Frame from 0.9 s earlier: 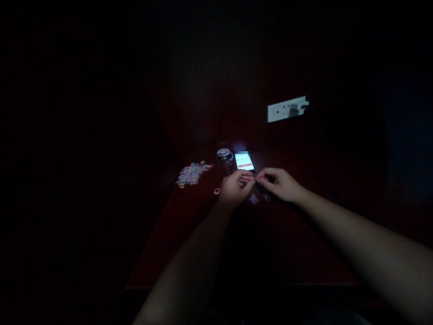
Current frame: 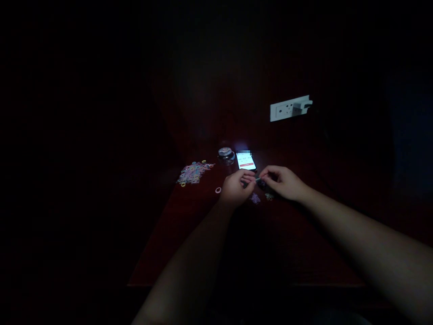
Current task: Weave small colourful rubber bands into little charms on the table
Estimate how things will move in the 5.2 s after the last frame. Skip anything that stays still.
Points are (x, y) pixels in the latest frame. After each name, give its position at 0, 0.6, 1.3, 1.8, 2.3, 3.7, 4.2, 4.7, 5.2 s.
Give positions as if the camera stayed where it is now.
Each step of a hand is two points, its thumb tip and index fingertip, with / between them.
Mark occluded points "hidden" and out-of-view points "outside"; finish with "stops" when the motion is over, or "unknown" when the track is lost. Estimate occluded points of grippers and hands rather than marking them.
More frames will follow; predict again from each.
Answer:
small pale green rubber band: (258, 179) (269, 190) (273, 191) (273, 191) (274, 190) (273, 193) (272, 192) (272, 191) (268, 189)
left hand: (254, 183)/(255, 176) (255, 182)/(256, 175) (257, 184)/(258, 177) (258, 185)/(260, 178) stops
right hand: (262, 178)/(262, 180) (270, 192)/(272, 194) (274, 185)/(277, 189) (275, 192)/(277, 194) (277, 191)/(271, 189) (276, 194)/(274, 194) (272, 193)/(272, 191) (281, 201)/(270, 192) (281, 201)/(267, 191)

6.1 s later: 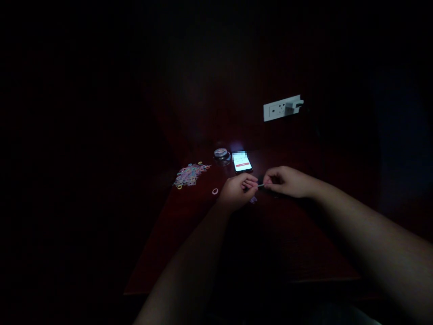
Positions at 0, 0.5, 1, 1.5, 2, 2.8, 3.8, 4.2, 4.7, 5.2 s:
small pale green rubber band: (260, 186) (260, 186) (268, 186) (270, 186) hidden hidden hidden hidden hidden hidden
left hand: (257, 188)/(257, 182) (257, 188)/(257, 182) (255, 188)/(257, 182) (256, 188)/(257, 182) (255, 188)/(256, 182) (204, 192)/(204, 188) (199, 189)/(194, 183) (194, 189)/(194, 185) (198, 189)/(197, 184) (203, 184)/(202, 184)
right hand: (264, 188)/(265, 189) (263, 187)/(264, 187) (273, 184)/(273, 186) (276, 187)/(273, 189) (275, 183)/(270, 185) (268, 170)/(273, 178) (267, 170)/(273, 179) stops

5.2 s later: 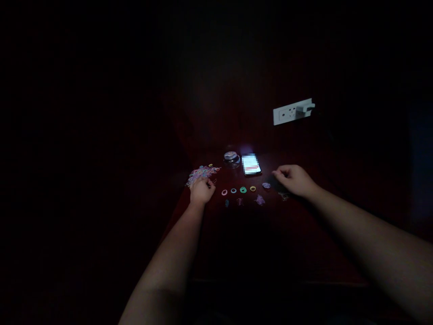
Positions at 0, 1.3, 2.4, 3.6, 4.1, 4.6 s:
small pink rubber band: hidden (236, 178) (255, 188) (257, 192) (256, 191) (248, 193)
left hand: (213, 185)/(213, 185) (236, 174)/(236, 176) (255, 191)/(253, 188) (255, 193)/(255, 194) (253, 193)/(253, 194) (247, 192)/(247, 192)
right hand: (273, 172)/(282, 181) (263, 182)/(262, 179) (258, 188)/(257, 190) (259, 192)/(259, 194) (260, 190)/(262, 192) (260, 187)/(263, 190)

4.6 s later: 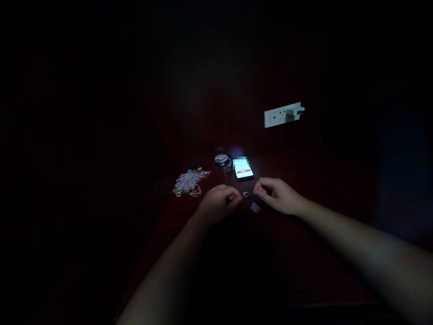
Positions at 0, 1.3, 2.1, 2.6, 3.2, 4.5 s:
small pink rubber band: (241, 200) (234, 208) stops
left hand: (240, 199)/(240, 199) (233, 204)/(236, 204) (225, 205)/(236, 203) (234, 211)/(239, 211) (236, 211)/(241, 209) (199, 191)/(200, 190)
right hand: (254, 194)/(257, 197) (262, 182)/(265, 185) stops

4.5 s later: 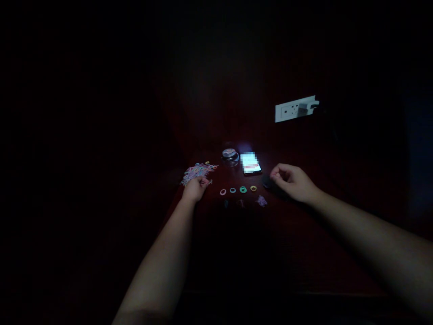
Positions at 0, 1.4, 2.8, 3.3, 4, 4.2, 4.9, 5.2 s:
small green rubber band: hidden hidden hidden (205, 179) (215, 178) (245, 186) (258, 192) (256, 193)
left hand: (206, 185)/(207, 184) (210, 184)/(212, 184) (204, 180)/(206, 180) (205, 179)/(207, 179) (214, 178)/(216, 175) (242, 187)/(240, 186) (252, 195)/(250, 195) (251, 194)/(251, 190)
right hand: (270, 177)/(273, 180) (270, 178)/(273, 181) (269, 178)/(272, 181) (269, 178)/(272, 181) (267, 181)/(270, 183) (261, 192)/(259, 188) (261, 194)/(262, 198) (262, 195)/(262, 198)

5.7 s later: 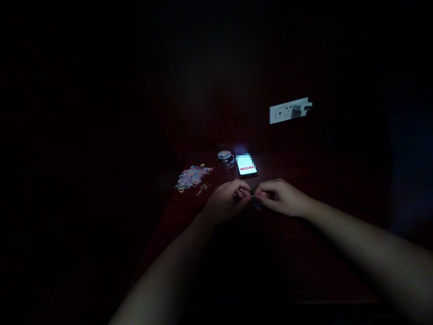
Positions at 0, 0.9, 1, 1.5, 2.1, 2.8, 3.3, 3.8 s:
small green rubber band: (253, 196) (253, 194) (251, 194) (252, 195) (254, 197) (271, 182) (274, 182) hidden
left hand: (249, 199)/(249, 191) (247, 195)/(245, 187) (247, 196)/(245, 188) (248, 199)/(247, 190) (249, 198)/(249, 191) (240, 197)/(240, 190) (237, 196)/(238, 192) (216, 185)/(214, 187)
right hand: (257, 199)/(258, 202) (257, 196)/(256, 196) (256, 197)/(257, 198) (256, 196)/(259, 199) (257, 197)/(259, 199) (274, 181)/(276, 183) (278, 185)/(281, 185) (280, 191)/(286, 192)

